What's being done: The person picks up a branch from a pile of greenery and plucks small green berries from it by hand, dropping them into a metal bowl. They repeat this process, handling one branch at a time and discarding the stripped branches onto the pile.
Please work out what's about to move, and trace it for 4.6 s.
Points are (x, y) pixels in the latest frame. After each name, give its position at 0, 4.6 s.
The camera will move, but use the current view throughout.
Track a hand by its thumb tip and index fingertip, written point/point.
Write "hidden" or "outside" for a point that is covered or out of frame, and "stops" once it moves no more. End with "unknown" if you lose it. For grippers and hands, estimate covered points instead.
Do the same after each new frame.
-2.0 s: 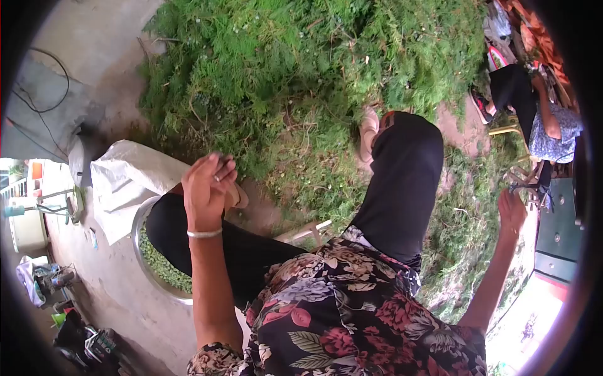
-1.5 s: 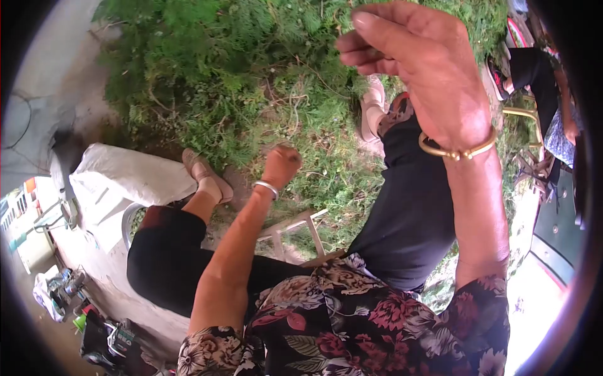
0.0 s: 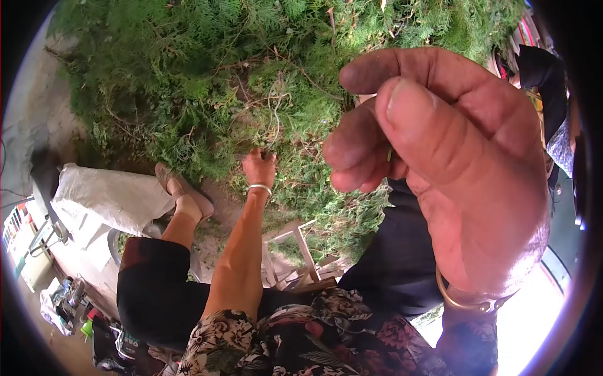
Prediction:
left hand: (271, 154)/(266, 156) (292, 190)/(288, 196)

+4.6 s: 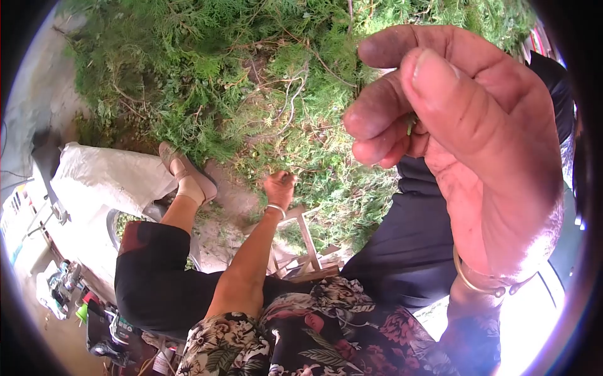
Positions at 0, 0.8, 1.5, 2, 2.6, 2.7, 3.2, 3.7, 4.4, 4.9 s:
handful of small green berries: hidden (293, 160) (193, 189) (180, 236) (135, 220) (148, 229) (265, 285) hidden hidden hidden
left hand: (298, 176)/(294, 181) (299, 148)/(303, 143) (117, 134)/(205, 119) (135, 215)/(179, 191) (101, 201)/(127, 180) (110, 207)/(141, 186) (244, 267)/(253, 258) (230, 255)/(231, 230) (102, 292)/(88, 287) (229, 160)/(231, 158)

